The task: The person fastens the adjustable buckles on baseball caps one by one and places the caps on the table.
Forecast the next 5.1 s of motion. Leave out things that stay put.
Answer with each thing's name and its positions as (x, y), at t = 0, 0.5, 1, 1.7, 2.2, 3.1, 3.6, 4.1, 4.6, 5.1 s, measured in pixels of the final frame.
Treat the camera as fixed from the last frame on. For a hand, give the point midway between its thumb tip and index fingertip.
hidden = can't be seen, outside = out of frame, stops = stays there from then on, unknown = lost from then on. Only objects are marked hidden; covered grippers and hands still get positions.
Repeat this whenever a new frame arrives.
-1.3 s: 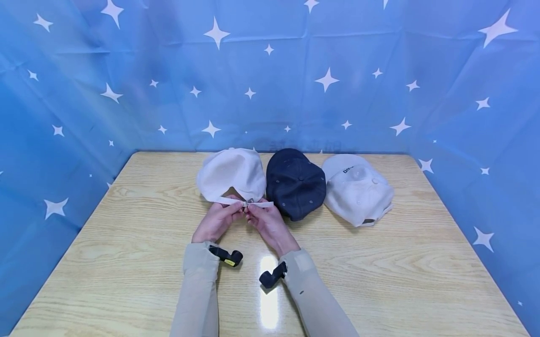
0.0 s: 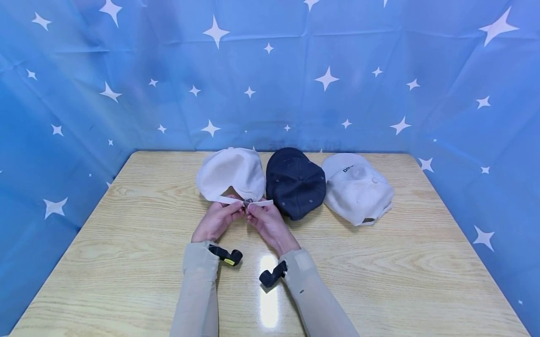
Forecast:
white baseball cap: (232, 174) (231, 174) (232, 175) (232, 175) (232, 174) (226, 181) (223, 179) (223, 179) (224, 182) (229, 181)
left hand: (248, 203) (247, 203) (247, 203) (246, 202) (225, 186) (200, 181) (198, 181) (201, 182) (195, 182) (203, 183)
right hand: (256, 205) (257, 204) (258, 204) (260, 202) (263, 200) (260, 200) (260, 195) stops

